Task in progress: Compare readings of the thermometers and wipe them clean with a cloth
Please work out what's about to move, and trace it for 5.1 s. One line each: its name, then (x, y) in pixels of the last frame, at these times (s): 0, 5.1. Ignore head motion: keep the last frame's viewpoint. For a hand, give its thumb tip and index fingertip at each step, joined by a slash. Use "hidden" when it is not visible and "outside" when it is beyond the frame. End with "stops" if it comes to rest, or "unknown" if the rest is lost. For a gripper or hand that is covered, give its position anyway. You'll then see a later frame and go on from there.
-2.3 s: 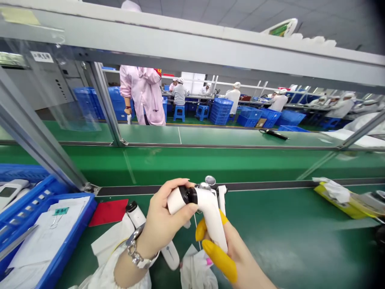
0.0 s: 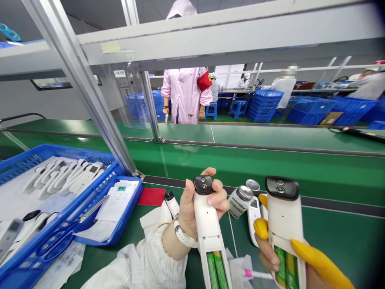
white infrared thermometer: (209, 233) (228, 220)
white infrared thermometer: (286, 237) (254, 219)
left hand: (189, 179)/(211, 172) (229, 188)/(231, 176)
right hand: (293, 238)/(266, 228) (253, 241)/(245, 222)

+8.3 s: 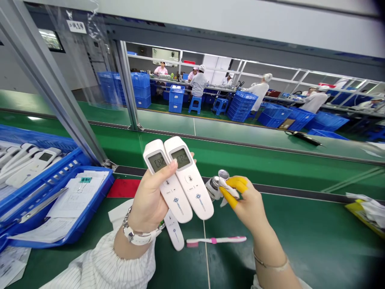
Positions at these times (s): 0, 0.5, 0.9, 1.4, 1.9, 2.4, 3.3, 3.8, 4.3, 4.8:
white infrared thermometer: (168, 182) (187, 192) (190, 193) (190, 196) (194, 198) (195, 199) (192, 198) (188, 194) (190, 196) (197, 198)
white infrared thermometer: (189, 178) (208, 193) (209, 190) (210, 195) (213, 197) (212, 196) (213, 200) (208, 194) (212, 197) (217, 199)
white cleaning cloth: (229, 189) (243, 221) (232, 218) (238, 233) (237, 229) (231, 223) (242, 237) (242, 259) (200, 264) (200, 264)
left hand: (177, 159)/(179, 147) (202, 174)/(204, 164) (206, 177)/(203, 165) (203, 175)/(208, 168) (209, 179)/(212, 173) (211, 179)/(213, 174) (202, 174)/(205, 169) (197, 168)/(202, 165) (199, 170)/(205, 167) (188, 161)/(216, 165)
right hand: (223, 189)/(222, 187) (233, 214)/(231, 205) (227, 214)/(216, 205) (235, 228)/(220, 221) (232, 222)/(219, 212) (228, 222)/(218, 208) (239, 229)/(229, 215) (242, 248)/(228, 241) unknown

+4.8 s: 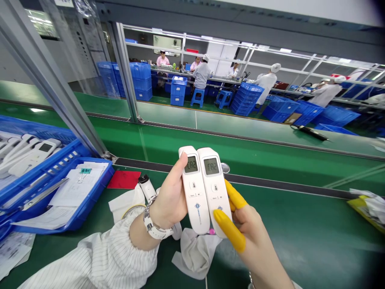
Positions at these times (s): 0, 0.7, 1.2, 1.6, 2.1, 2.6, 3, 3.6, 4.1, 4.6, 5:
white infrared thermometer: (195, 190) (196, 190) (201, 184) (203, 185) (203, 190) (202, 187) (203, 190) (193, 195) (191, 197) (201, 198) (199, 199)
white infrared thermometer: (215, 191) (218, 190) (215, 182) (217, 183) (227, 190) (222, 188) (227, 190) (217, 204) (215, 206) (222, 201) (221, 202)
left hand: (186, 152)/(215, 156) (189, 156)/(211, 156) (205, 170)/(194, 147) (208, 171)/(196, 148) (213, 171)/(205, 155) (207, 168)/(205, 153) (210, 174)/(206, 154) (206, 169)/(194, 154) (178, 155)/(194, 154) (206, 167)/(205, 152) (203, 163)/(203, 151)
right hand: (214, 216)/(225, 228) (211, 212)/(214, 183) (209, 215)/(209, 186) (211, 213)/(210, 185) (219, 201)/(218, 181) (228, 194)/(220, 177) (231, 203)/(225, 179) (201, 215)/(202, 195) (201, 214)/(202, 193) (214, 205)/(211, 179) (207, 208)/(207, 183)

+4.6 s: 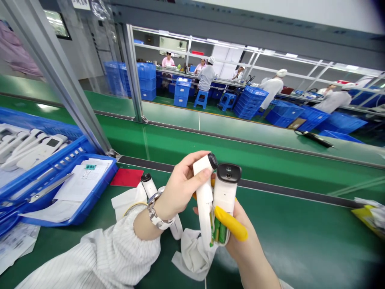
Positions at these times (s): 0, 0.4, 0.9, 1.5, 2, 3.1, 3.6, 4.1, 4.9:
white infrared thermometer: (205, 198) (203, 199) (207, 196) (211, 193) (175, 171) (201, 190) (217, 202) (222, 214) (219, 214)
white infrared thermometer: (225, 202) (225, 204) (225, 201) (223, 198) (187, 177) (208, 200) (217, 231) (224, 177) (221, 176)
white cleaning cloth: (194, 255) (194, 255) (194, 255) (194, 255) (189, 241) (220, 207) (209, 206) (230, 209) (232, 205)
right hand: (218, 206)/(214, 181) (211, 209)/(210, 184) (218, 201)/(217, 182) (218, 203)/(223, 175) (202, 243)/(195, 238) (239, 216)/(242, 206) (226, 215)/(218, 210) (239, 214)/(238, 212) (232, 210)/(234, 204)

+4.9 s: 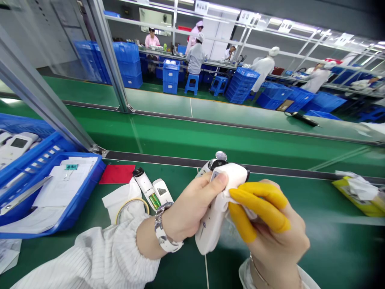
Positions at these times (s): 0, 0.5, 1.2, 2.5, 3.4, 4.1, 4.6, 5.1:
white infrared thermometer: (218, 207) (218, 204) (212, 198) (197, 182) (204, 188) (213, 198) stops
white cleaning cloth: (235, 201) (239, 206) (241, 200) (220, 175) (220, 211) (230, 214) (231, 215) (234, 212)
left hand: (226, 170)/(237, 188) (228, 172)/(236, 186) (219, 164)/(227, 179) (195, 145)/(211, 154) (203, 152)/(218, 159) (221, 164)/(228, 177) (223, 166)/(232, 177) (222, 165)/(231, 182)
right hand: (231, 200)/(234, 196) (233, 202)/(235, 202) (244, 192)/(253, 192) (226, 170)/(215, 165) (223, 194)/(219, 190) (228, 194)/(228, 195) (229, 194)/(227, 197) (231, 189)/(231, 190)

